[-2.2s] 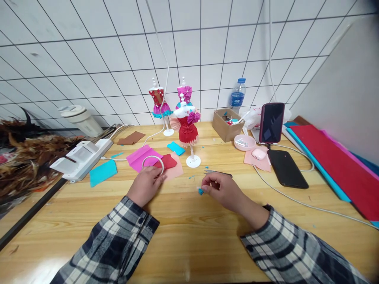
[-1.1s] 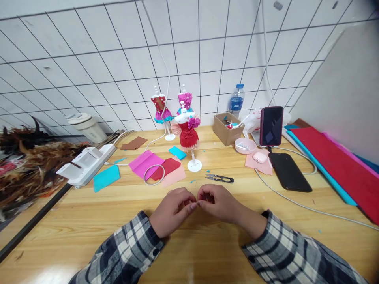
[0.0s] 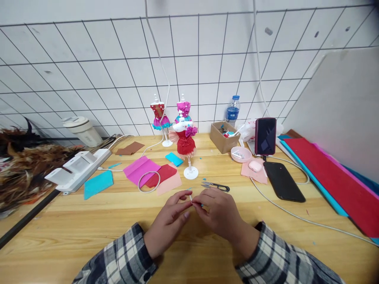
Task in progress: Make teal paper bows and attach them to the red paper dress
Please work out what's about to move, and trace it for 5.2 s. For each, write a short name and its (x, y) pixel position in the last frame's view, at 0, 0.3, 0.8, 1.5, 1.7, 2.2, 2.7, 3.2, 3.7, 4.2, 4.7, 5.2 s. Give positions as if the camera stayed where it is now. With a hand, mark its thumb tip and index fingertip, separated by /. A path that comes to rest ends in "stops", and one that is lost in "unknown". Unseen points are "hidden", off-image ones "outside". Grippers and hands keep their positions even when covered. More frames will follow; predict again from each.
small white tape strip: (191, 199) (190, 204) (185, 207) (188, 206) (188, 206) (190, 207) (189, 207) (195, 202) (205, 188) (228, 126) hidden hidden
left hand: (190, 212)/(199, 202) (189, 207)/(194, 207) (186, 207)/(188, 212) (187, 207)/(191, 213) (187, 208)/(191, 212) (188, 210)/(192, 212) (189, 210)/(192, 211) (190, 214)/(196, 216) (191, 214)/(197, 218) (188, 212)/(194, 217) (186, 210)/(194, 210) (186, 210)/(193, 208)
right hand: (196, 203)/(194, 204) (193, 204)/(191, 207) (191, 210)/(186, 209) (192, 209)/(189, 209) (193, 208)/(190, 209) (193, 209)/(191, 209) (193, 207)/(190, 208) (198, 202)/(203, 202) (205, 184)/(210, 181) (229, 125)/(227, 124) (220, 140)/(215, 137) (189, 204)/(187, 203)

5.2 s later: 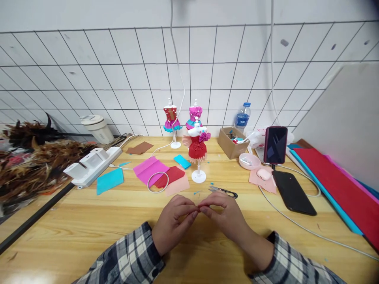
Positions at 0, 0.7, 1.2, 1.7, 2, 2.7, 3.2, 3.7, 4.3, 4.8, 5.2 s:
small teal paper bow: (207, 208) (207, 208) (207, 208) (207, 208) (206, 209) (198, 217) (194, 206) (193, 207) (192, 208) (195, 211) (199, 206)
left hand: (197, 213)/(203, 211) (199, 213)/(205, 207) (198, 217)/(203, 204) (197, 211)/(200, 203) (198, 212)/(201, 204) (201, 220)/(199, 219) (195, 207)/(192, 211) (197, 208)/(192, 213) (195, 210)/(191, 214) (197, 212)/(196, 214) (197, 215)/(196, 203)
right hand: (200, 207)/(198, 206) (200, 208)/(197, 205) (208, 198)/(206, 201) (210, 209)/(209, 177) (210, 209)/(211, 175) (202, 220)/(205, 180) (207, 202)/(202, 202) (200, 210)/(195, 208) (200, 217)/(192, 213) (202, 212)/(198, 211) (203, 208)/(203, 208)

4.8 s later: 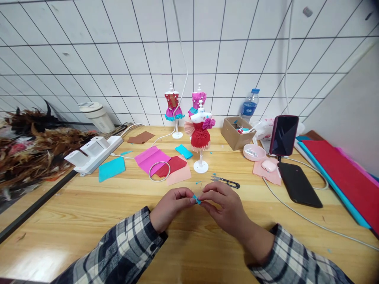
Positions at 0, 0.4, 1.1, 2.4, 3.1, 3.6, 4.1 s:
small teal paper bow: (197, 200) (201, 196) (201, 205) (199, 204) (196, 198) (208, 166) (202, 144)
left hand: (199, 201)/(197, 203) (198, 204)/(197, 192) (201, 205)/(199, 207) (204, 208)/(198, 212) (201, 199)/(198, 203) (194, 176)/(191, 164) (202, 157)/(203, 160)
right hand: (203, 201)/(199, 200) (204, 197)/(205, 197) (201, 200)/(202, 202) (200, 203)/(202, 205) (198, 198)/(199, 197) (210, 167)/(209, 167) (205, 147)/(212, 140)

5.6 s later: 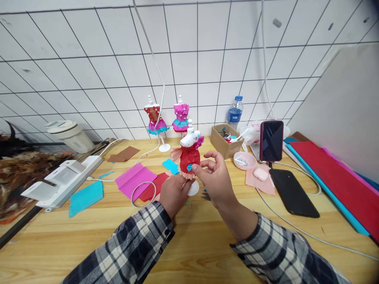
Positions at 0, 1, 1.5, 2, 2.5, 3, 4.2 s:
small teal paper bow: (190, 167) (180, 160) (186, 164) (185, 158) (183, 157) (189, 157) (187, 159)
mini mannequin in red paper dress: (189, 159) (183, 150) (188, 153) (187, 149) (186, 147) (189, 148) (192, 150)
left hand: (192, 180)/(193, 183) (191, 179)/(195, 178) (190, 179)/(191, 182) (189, 179)/(193, 174) stops
right hand: (192, 166)/(204, 157) (193, 164)/(191, 163) (197, 161)/(198, 163) (198, 160)/(205, 157) (201, 160)/(201, 164) (195, 165)/(191, 167) (200, 163)/(201, 162)

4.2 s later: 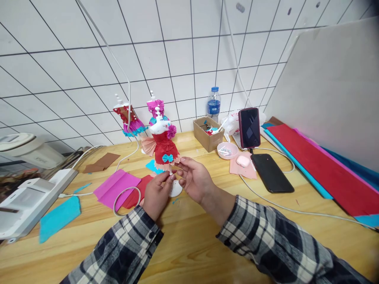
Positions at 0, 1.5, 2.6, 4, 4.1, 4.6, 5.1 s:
small teal paper bow: (168, 159) (170, 159) (157, 161) hidden hidden hidden hidden
mini mannequin in red paper dress: (166, 148) (166, 150) (159, 151) (161, 157) (161, 157) (180, 157) (164, 150)
left hand: (174, 176)/(176, 173) (175, 178)/(176, 181) (174, 176)/(177, 173) (171, 178)/(176, 176) (171, 179)/(175, 176) (173, 187)/(171, 185) (175, 170)/(173, 170)
right hand: (180, 160)/(181, 160) (171, 168)/(179, 157) (177, 162)/(181, 155) (201, 195)/(195, 188) (198, 200)/(192, 199) (200, 201)/(194, 200) (199, 202)/(194, 201)

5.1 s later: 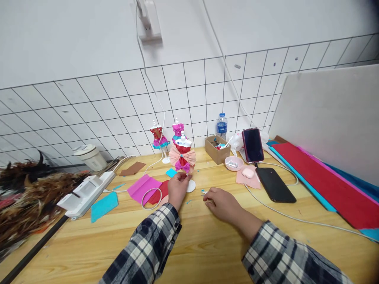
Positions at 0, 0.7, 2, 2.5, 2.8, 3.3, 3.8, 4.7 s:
mini mannequin in red paper dress: (183, 159) (180, 159) (186, 166) (188, 164) (190, 164) stops
left hand: (190, 175)/(189, 175) (187, 171)/(184, 173) (188, 186)/(189, 183) (190, 184)/(190, 183) (191, 184)/(192, 183) stops
right hand: (208, 202)/(204, 202) (208, 197)/(205, 197) (205, 207)/(202, 210) (233, 159)/(230, 159) (238, 164)/(236, 165) (235, 168)/(233, 170) (231, 164)/(225, 164) (235, 165)/(235, 167)

